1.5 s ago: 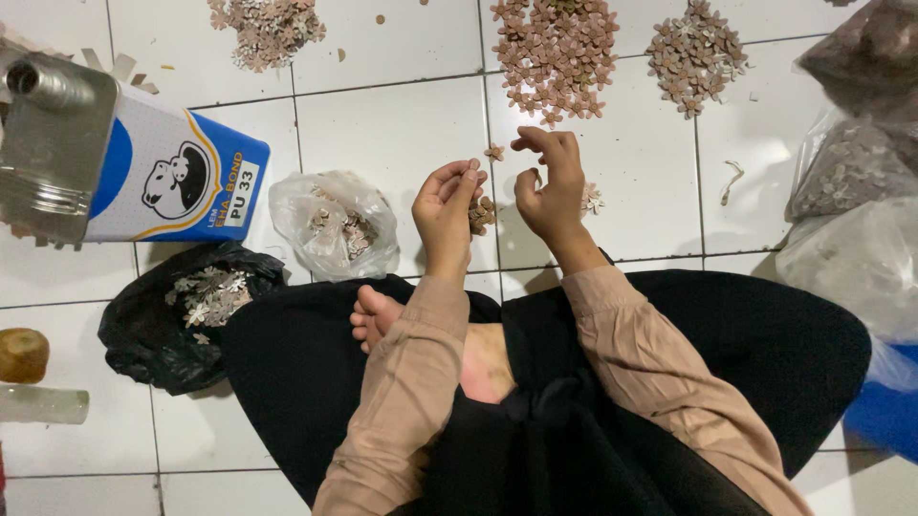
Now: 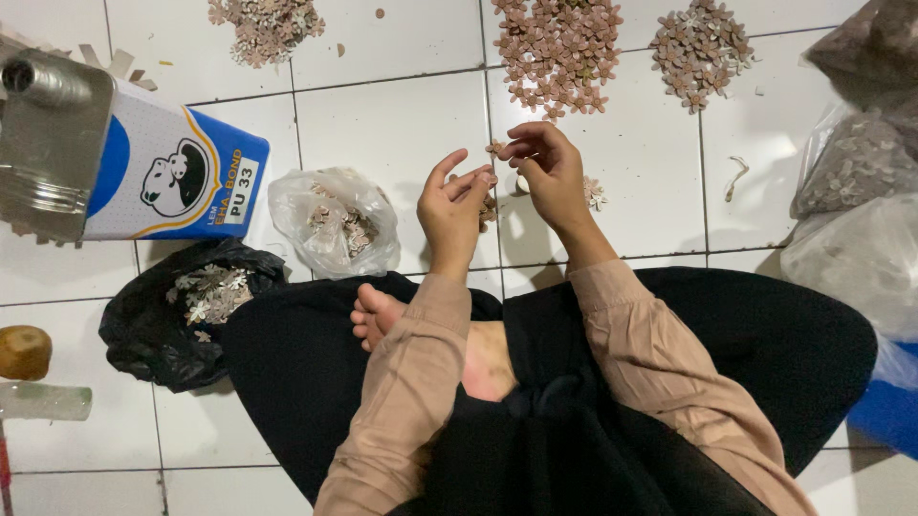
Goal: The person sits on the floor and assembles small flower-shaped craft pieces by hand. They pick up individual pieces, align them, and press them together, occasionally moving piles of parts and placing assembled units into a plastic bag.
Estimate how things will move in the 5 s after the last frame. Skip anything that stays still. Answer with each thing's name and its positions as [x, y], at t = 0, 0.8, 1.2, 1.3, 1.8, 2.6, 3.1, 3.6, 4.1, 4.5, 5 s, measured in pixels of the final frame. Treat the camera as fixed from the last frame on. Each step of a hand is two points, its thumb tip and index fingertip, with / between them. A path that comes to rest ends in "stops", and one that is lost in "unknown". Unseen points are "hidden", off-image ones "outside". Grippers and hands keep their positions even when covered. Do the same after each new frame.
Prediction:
small pinkish-brown flower piece: [491, 171] [493, 175] [495, 175] [495, 175] [510, 155] stops
left hand: [485, 177]/[466, 154] [452, 171]/[463, 148] [453, 170]/[463, 149] [453, 171]/[464, 149] [454, 169]/[452, 150] [465, 169]/[462, 160] [497, 174]/[501, 182] [495, 174]/[493, 170] stops
right hand: [522, 160]/[513, 135] [506, 147]/[513, 123] [504, 159]/[507, 135] [503, 161]/[507, 136] [519, 146]/[529, 121] [572, 178]/[575, 160] [588, 168]/[592, 145] [538, 188]/[535, 162] [524, 191]/[526, 172] [521, 193]/[521, 176] [527, 192]/[533, 169]

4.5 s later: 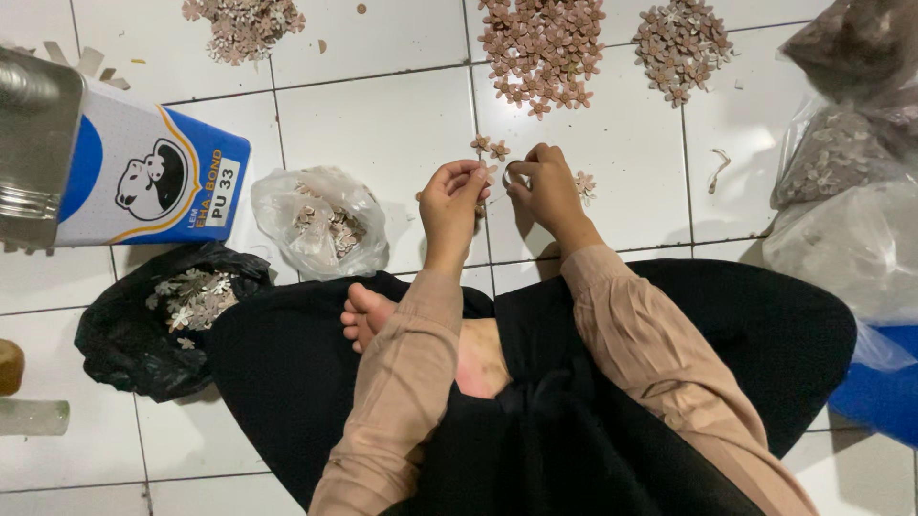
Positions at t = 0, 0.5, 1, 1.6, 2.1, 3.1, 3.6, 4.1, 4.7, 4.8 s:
left hand: [482, 170]/[478, 167] [477, 169]/[477, 163] [486, 171]/[485, 158] [483, 167]/[480, 148] stops
right hand: [508, 189]/[507, 172] [515, 188]/[519, 165] [524, 202]/[509, 171] [518, 195]/[495, 166] [527, 195]/[493, 164] stops

